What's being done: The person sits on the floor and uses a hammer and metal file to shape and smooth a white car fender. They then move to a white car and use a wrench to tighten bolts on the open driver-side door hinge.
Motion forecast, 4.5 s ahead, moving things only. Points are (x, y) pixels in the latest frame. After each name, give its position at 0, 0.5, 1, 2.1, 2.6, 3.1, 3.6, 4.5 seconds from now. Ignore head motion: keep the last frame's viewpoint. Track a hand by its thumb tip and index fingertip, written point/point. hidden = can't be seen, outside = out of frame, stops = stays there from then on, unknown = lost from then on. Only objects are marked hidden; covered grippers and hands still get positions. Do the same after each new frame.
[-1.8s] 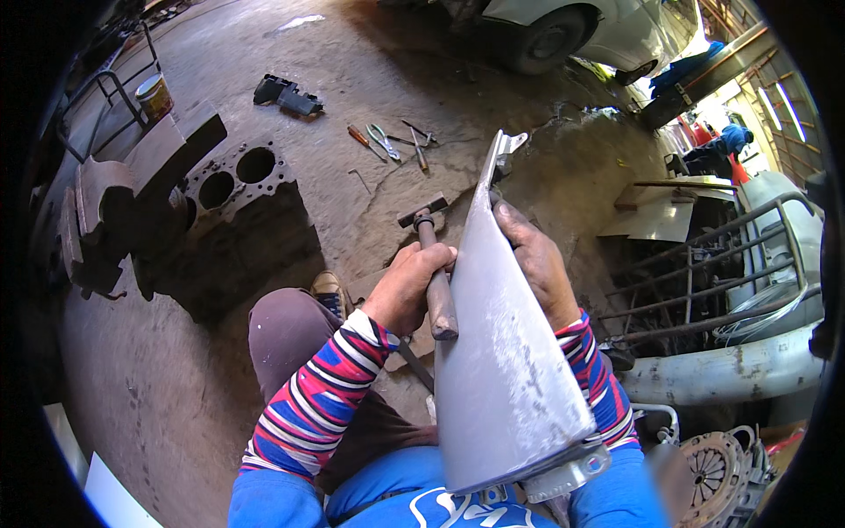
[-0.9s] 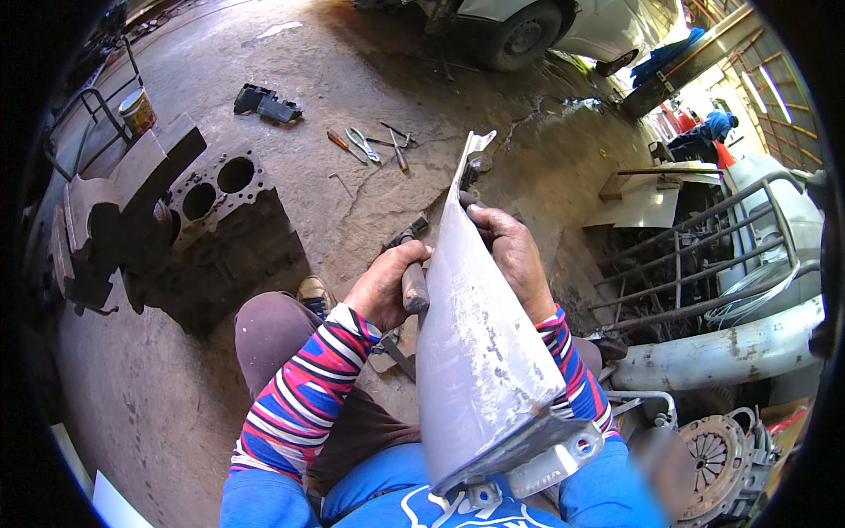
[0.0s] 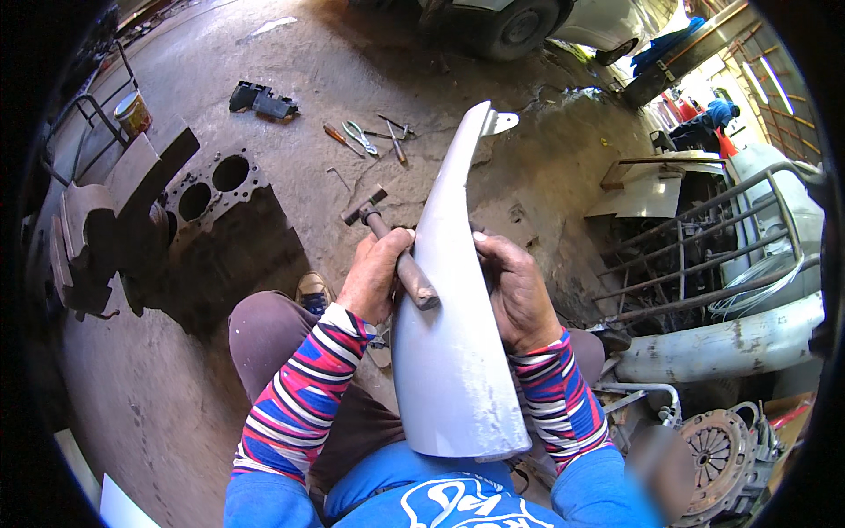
white car fender panel: (457, 317) (470, 291) (465, 309) (488, 326) (470, 333) (470, 328) (504, 311) (483, 293)
steel hammer: (383, 235) (377, 242) (391, 246) (405, 260) (418, 265) (413, 261) (432, 268) (397, 252)
left hand: (408, 232)/(419, 242) (407, 240)/(408, 250) (421, 248)/(414, 255) (427, 255)/(423, 266) (438, 277)/(432, 279) (434, 273)/(427, 275) (447, 257)/(451, 271) (413, 237)/(419, 245)
right hand: (477, 233)/(451, 230) (520, 280)/(481, 272) (516, 293)/(476, 287) (559, 274)/(519, 265) (600, 233)/(577, 222) (584, 246)/(590, 217) (626, 206)/(596, 184) (550, 281)/(543, 270)

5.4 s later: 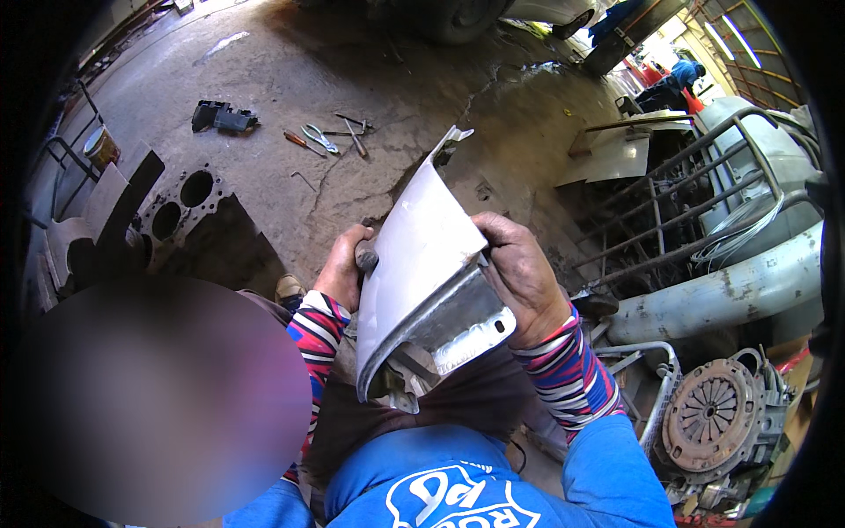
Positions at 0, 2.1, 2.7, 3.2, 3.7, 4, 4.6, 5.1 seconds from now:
white car fender panel: (420, 271) (429, 279) (421, 285) (423, 283) (414, 302) (416, 305) (383, 291) (339, 312)
steel hammer: (366, 248) (406, 356) (421, 364) (419, 346) (317, 279) (326, 277) (290, 292) (239, 308)
left hand: (366, 223)/(380, 237) (377, 403)/(374, 374) (395, 403)/(392, 374) (395, 390)/(389, 366) (331, 334)/(330, 314) (327, 329)/(318, 303) (325, 335)/(323, 335) (297, 338)/(277, 329)
right hand: (467, 220)/(439, 226) (468, 311)/(439, 292) (471, 318)/(444, 297) (473, 327)/(451, 303) (447, 372)/(430, 340) (444, 380)/(427, 346) (421, 409)/(406, 366) (381, 452)/(363, 402)

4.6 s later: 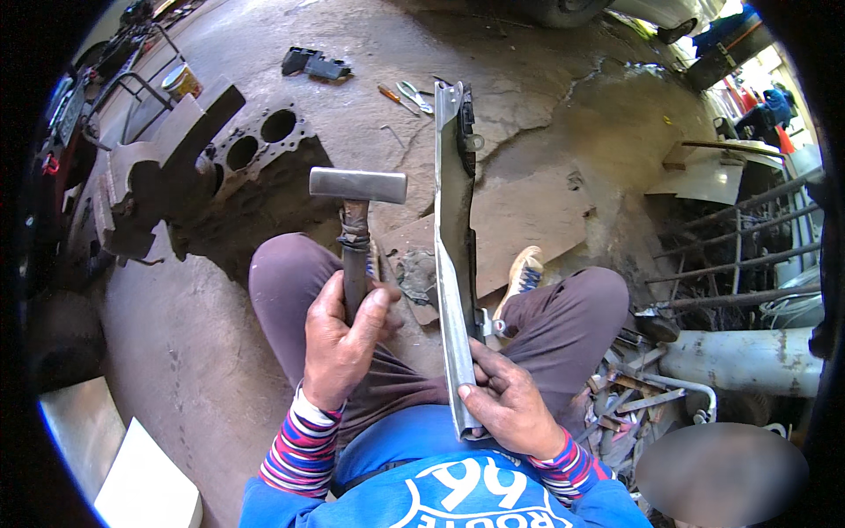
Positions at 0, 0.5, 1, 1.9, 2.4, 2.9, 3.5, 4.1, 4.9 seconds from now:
white car fender panel: (456, 257) (395, 273) (445, 278) (437, 287) (293, 339) (311, 320) (474, 306) (474, 307) (419, 268)
steel hammer: (355, 238) (297, 244) (306, 263) (335, 251) (180, 290) (204, 292) (391, 232) (403, 235) (405, 292)
flat metal file bar: (443, 311) (443, 311) (443, 311) (443, 311) (443, 311) (456, 297) (775, 303) (592, 235) (518, 242)
left hand: (383, 290)/(381, 289) (352, 287)/(333, 273) (317, 302)/(318, 271) (377, 307)/(348, 277) (234, 324)/(199, 302) (250, 320)/(219, 298) (395, 281)/(385, 226) (395, 264)/(396, 258) (409, 321)/(398, 313)
right hand: (462, 391)/(460, 342) (407, 425)/(404, 368) (403, 289)/(429, 207) (566, 241)/(552, 227) (462, 292)/(471, 290) (451, 308)/(459, 305) (784, 305)/(753, 275) (652, 206)/(610, 208) (592, 204)/(568, 219)

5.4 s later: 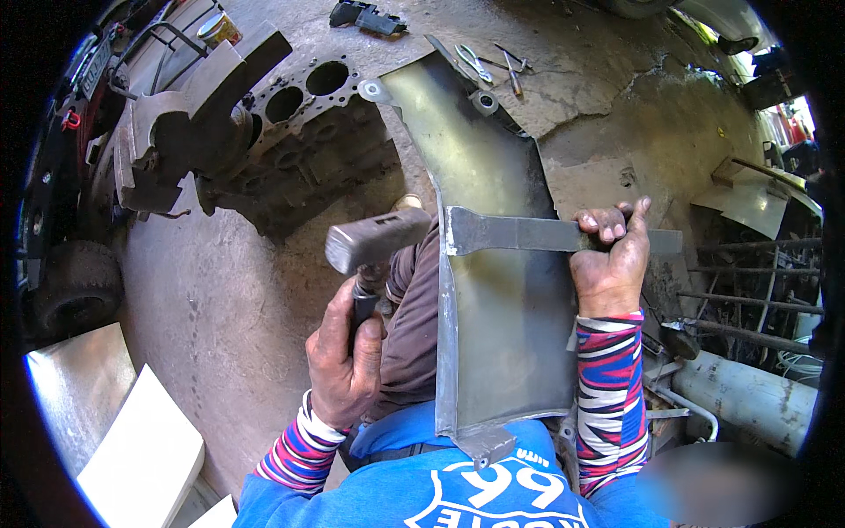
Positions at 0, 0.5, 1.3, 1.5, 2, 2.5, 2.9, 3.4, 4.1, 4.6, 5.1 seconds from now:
white car fender panel: (495, 264) (495, 264) (472, 263) (496, 281) (472, 269) stops
steel hammer: (370, 277) (375, 296) (428, 261) (470, 270) (387, 281) (383, 315) (372, 339) (373, 325) (363, 370) (368, 340) (368, 321)
flat metal file bar: (561, 235) (548, 232) (551, 238) (568, 217) (564, 221) (547, 233) (543, 232) (542, 228) (534, 222) (540, 224) (549, 216)
left hand: (374, 321)/(362, 278) (358, 338)/(349, 289) (436, 307)/(417, 293) (467, 314)/(449, 297) (389, 330)/(379, 284) (367, 364)/(357, 311) (356, 377)/(350, 326) (354, 370)/(347, 317) (354, 362)/(340, 316) (352, 373)/(340, 323) (346, 365)/(341, 321)
right hand: (651, 200)/(627, 209) (645, 177)/(615, 189) (637, 173)/(612, 189) (638, 147)/(616, 165) (656, 186)/(628, 190) (642, 179)/(613, 190) (637, 173)/(608, 186) (637, 168)/(607, 184) (635, 160)/(606, 175) (640, 163)/(606, 176) (631, 162)/(597, 173)

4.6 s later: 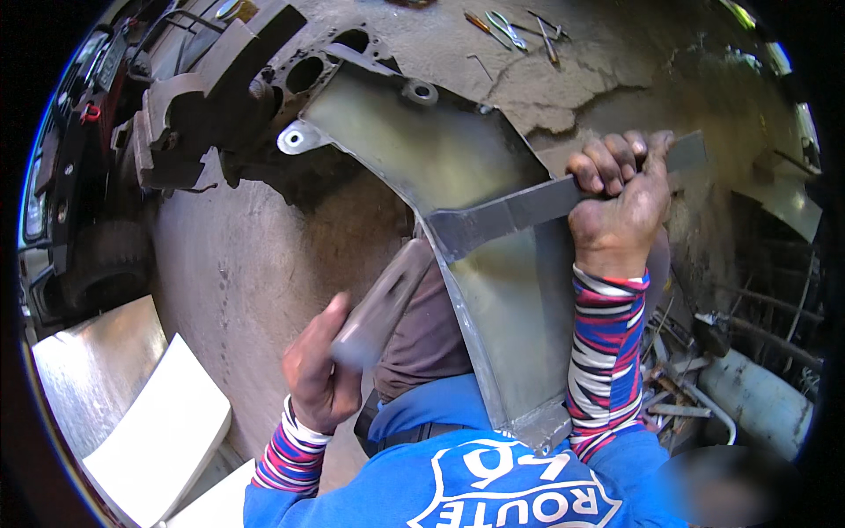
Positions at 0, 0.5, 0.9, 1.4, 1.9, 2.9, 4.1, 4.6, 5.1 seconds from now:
steel hammer: (376, 314) (378, 293) (350, 317) (404, 282) (385, 268) (353, 238) (352, 99) (420, 252) (412, 318)
flat metal file bar: (565, 195) (565, 186) (564, 189) (562, 139) (541, 143) (613, 187) (591, 132) (578, 136) (585, 148)
left hand: (360, 347)/(345, 296) (355, 339)/(348, 293) (348, 337)/(334, 287) (378, 321)/(378, 265) (357, 314)/(348, 256) (361, 283)/(353, 251) (380, 124)/(372, 118) (410, 281)/(396, 254) (418, 295)/(400, 278)
right hand: (680, 135)/(641, 147) (670, 133)/(632, 142) (673, 133)/(634, 145) (671, 73)/(632, 89) (645, 63)/(606, 81) (699, 125)/(669, 142) (675, 53)/(646, 71) (666, 52)/(638, 74) (667, 61)/(645, 87)

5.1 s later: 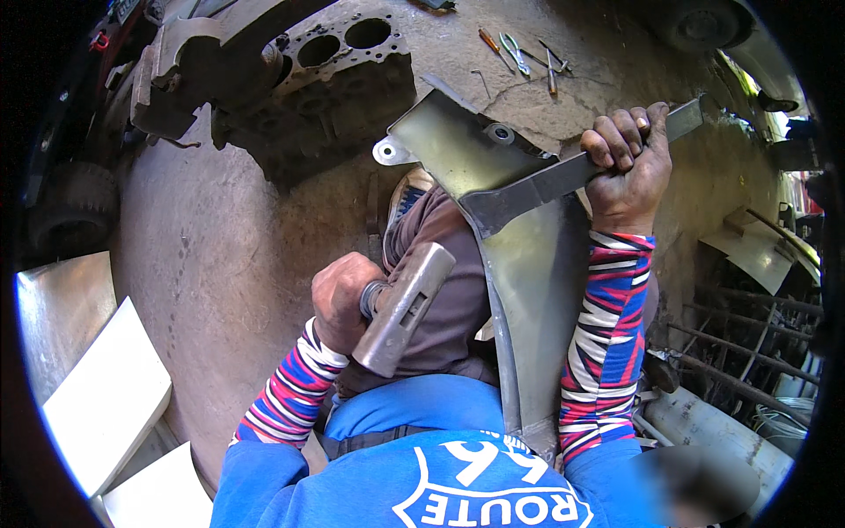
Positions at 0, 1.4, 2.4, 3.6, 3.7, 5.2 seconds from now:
white car fender panel: (518, 244) (518, 244) (518, 244) (518, 244) (518, 244) (714, 360)
steel hammer: (389, 304) (351, 327) (373, 316) (392, 282) (389, 272) hidden
flat metal file bar: (581, 169) (543, 173) (543, 169) (683, 286) (687, 285) (767, 350)
left hand: (398, 282)/(385, 261) (358, 301)/(360, 285) (379, 309)/(375, 291) (406, 302)/(405, 293) (405, 299)/(405, 290) (332, 211)/(342, 190)
right hand: (670, 107)/(646, 125) (631, 94)/(622, 120) (623, 94)/(612, 123) (666, 279)/(656, 284) (670, 280)/(660, 285) (740, 342)/(728, 326)

